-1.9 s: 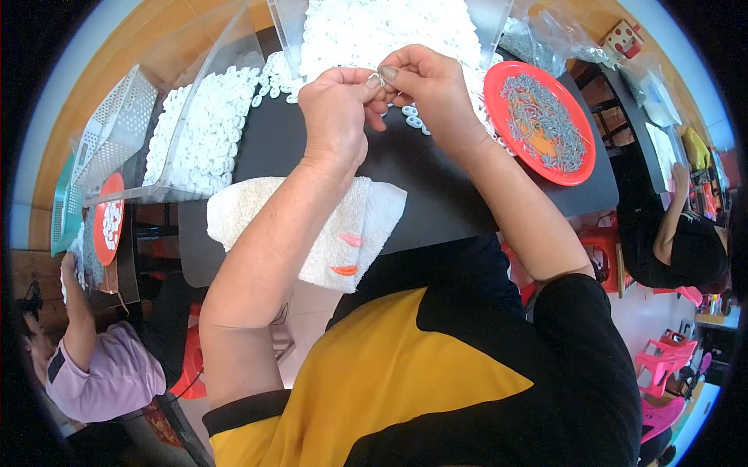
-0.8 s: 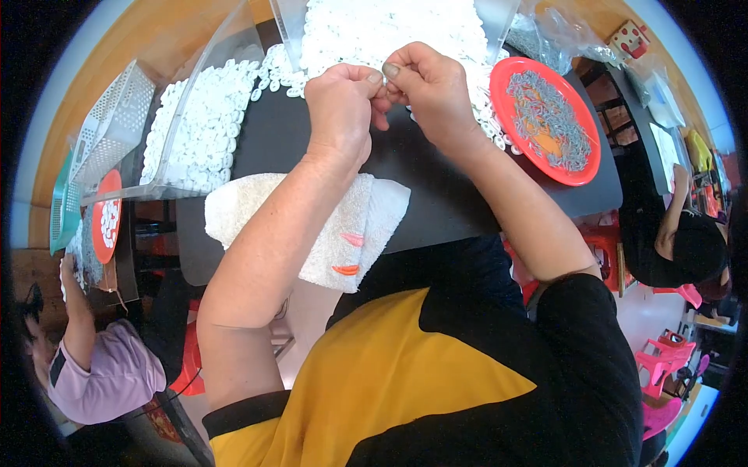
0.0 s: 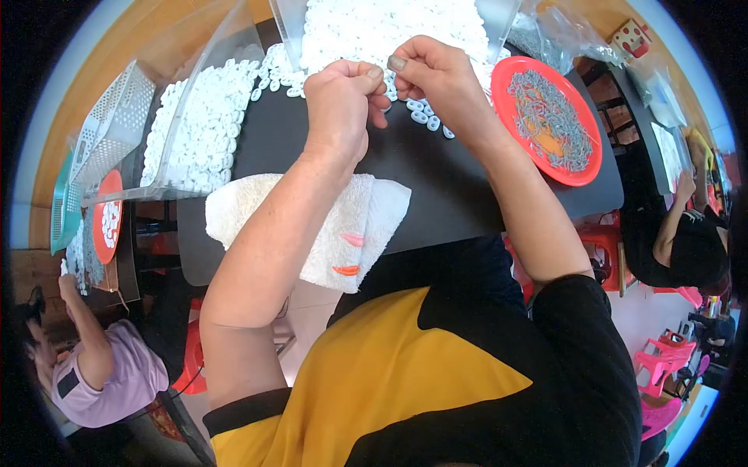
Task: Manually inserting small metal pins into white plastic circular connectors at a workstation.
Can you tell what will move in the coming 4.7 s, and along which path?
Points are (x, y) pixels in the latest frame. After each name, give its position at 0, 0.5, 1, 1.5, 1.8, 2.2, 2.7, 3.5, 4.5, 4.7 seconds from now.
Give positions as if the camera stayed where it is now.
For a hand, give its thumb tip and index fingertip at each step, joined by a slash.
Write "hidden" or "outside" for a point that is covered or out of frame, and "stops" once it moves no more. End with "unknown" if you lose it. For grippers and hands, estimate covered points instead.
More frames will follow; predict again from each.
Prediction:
white oval plastic connector: hidden hidden (383, 105) (383, 105) (384, 106) hidden hidden hidden (404, 51) (401, 52)
left hand: (376, 69)/(380, 75) (375, 73)/(380, 79) (350, 54)/(355, 56) (351, 54)/(356, 57) (352, 53)/(357, 56) (352, 53)/(359, 56) (353, 53)/(358, 57) (381, 67)/(387, 72) (381, 61)/(384, 70) (384, 61)/(386, 69)
right hand: (394, 62)/(395, 71) (387, 71)/(383, 78) (423, 36)/(421, 43) (390, 96)/(390, 91) (395, 101)/(391, 96) (395, 111)/(389, 104) (396, 86)/(387, 77) (395, 61)/(396, 61) (414, 48)/(403, 37) (411, 49)/(401, 38)

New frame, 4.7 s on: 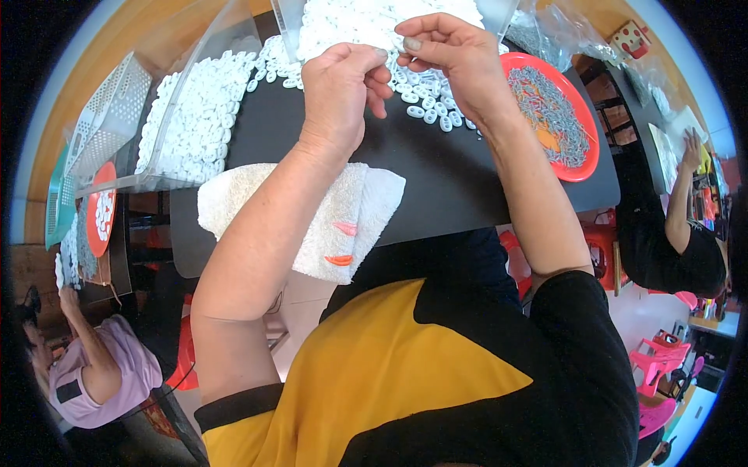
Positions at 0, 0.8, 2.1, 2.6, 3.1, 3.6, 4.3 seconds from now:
white oval plastic connector: hidden (393, 47) (403, 70) (399, 71) (397, 56) stops
white oval plastic connector: (400, 43) (398, 40) (401, 64) (398, 67) (398, 50) (397, 50) (396, 56)
left hand: (382, 51)/(384, 60) (396, 54)/(389, 46) (414, 77)/(400, 62) (420, 82)/(397, 67) (406, 66)/(400, 48) (407, 64)/(400, 43) (407, 69)/(391, 60)
right hand: (410, 41)/(400, 30) (411, 41)/(398, 31) (415, 58)/(412, 77) (412, 57)/(407, 81) (414, 49)/(409, 67) (411, 43)/(412, 67) (408, 52)/(402, 74)

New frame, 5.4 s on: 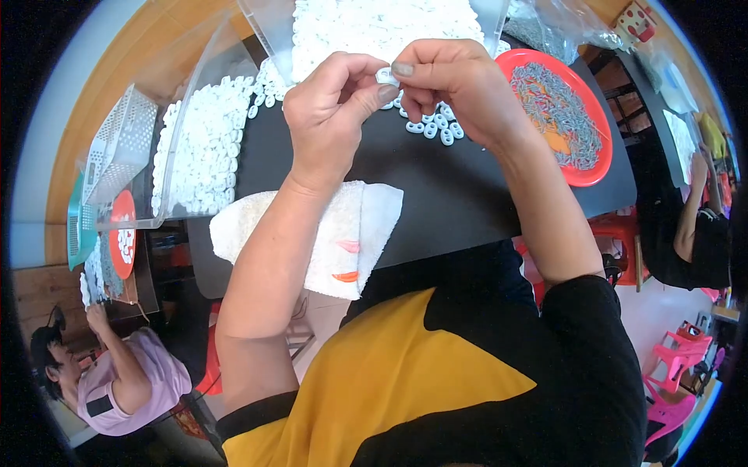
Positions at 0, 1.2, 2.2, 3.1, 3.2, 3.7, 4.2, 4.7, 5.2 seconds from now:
left hand: (393, 87)/(385, 72) (362, 66)/(356, 59) (355, 71)/(355, 69) (362, 74)/(362, 71) (362, 74)/(363, 71) (365, 77)/(366, 74) (353, 79)/(354, 76) (349, 80)/(351, 75) (406, 98)/(404, 96)
right hand: (402, 66)/(401, 88) (170, 17)/(185, 18) (408, 86)/(397, 82) (451, 87)/(441, 76) (443, 87)/(431, 76) (460, 88)/(447, 76) (427, 102)/(425, 98) (420, 98)/(420, 93) (435, 99)/(439, 92)

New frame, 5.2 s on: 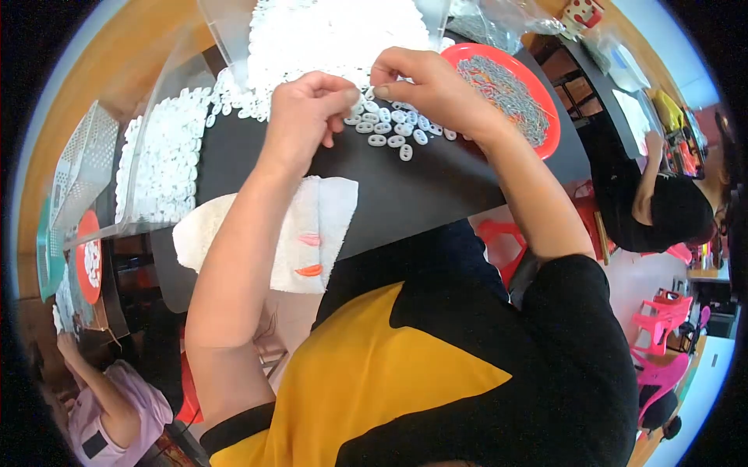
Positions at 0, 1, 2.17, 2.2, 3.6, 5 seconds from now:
white oval plastic connector: (369, 92) (358, 94) (352, 100) (352, 101) (346, 82) (345, 91)
small metal pins: hidden hidden (507, 91) (507, 91) (356, 79) (345, 87)
left hand: (355, 93)/(353, 93) (352, 87)/(358, 95) (349, 91)/(352, 94) (349, 91)/(351, 94) (345, 81)/(347, 83) (336, 87)/(341, 93)
right hand: (382, 92)/(386, 86) (367, 95)/(366, 82) (513, 94)/(512, 87) (512, 92)/(511, 87) (363, 75)/(364, 81) (351, 83)/(352, 85)

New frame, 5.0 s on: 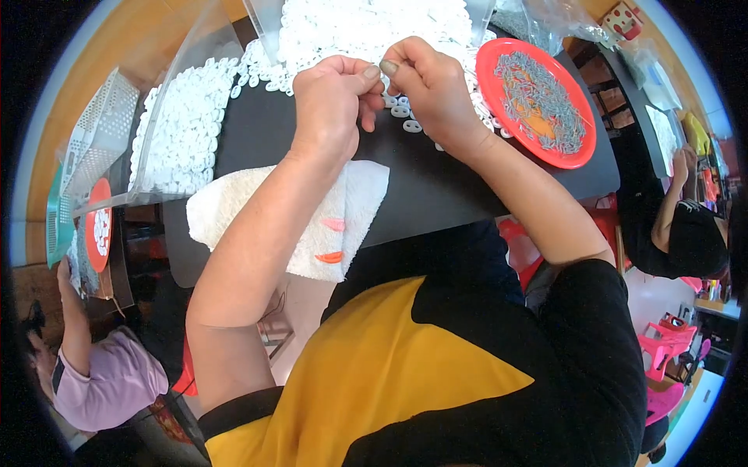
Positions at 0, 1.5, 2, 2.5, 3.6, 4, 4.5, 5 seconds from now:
white oval plastic connector: (439, 146) (439, 146) (439, 146) (439, 146) (439, 146) (441, 142) (436, 141) (423, 125)
right hand: (388, 65)/(389, 67) (396, 58)/(395, 60) (390, 61)/(398, 66) (384, 66)/(385, 77) (400, 54)/(409, 65) (453, 134)/(459, 130) (440, 145)/(449, 135) (434, 125)/(441, 118)

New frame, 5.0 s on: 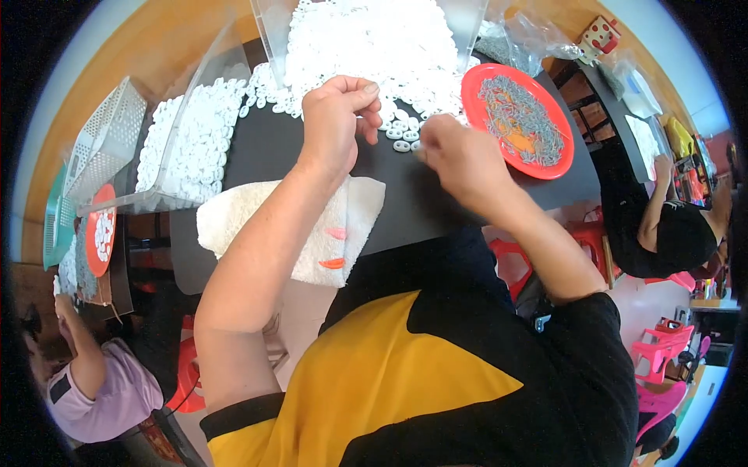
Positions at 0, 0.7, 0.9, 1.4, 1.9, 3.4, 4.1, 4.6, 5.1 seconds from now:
white oval plastic connector: hidden hidden hidden (377, 79) (396, 96) (396, 97) (392, 88) stops
white oval plastic connector: (416, 146) (393, 69) (390, 71) (384, 75) (400, 84) stops
left hand: (374, 85)/(375, 93) (372, 78)/(374, 82) (370, 78)/(373, 83) (373, 78)/(375, 83) (404, 104)/(401, 77) (404, 102)/(396, 77) (383, 85)/(380, 90) (382, 89)/(382, 93) (387, 86)/(385, 87)
right hand: (426, 146)/(432, 140) (403, 71)/(392, 67) (400, 72)/(389, 68) (393, 76)/(386, 73) (411, 80)/(401, 89) (414, 80)/(406, 97) (409, 76)/(402, 87) (403, 77)/(398, 89) (403, 79)/(397, 91)

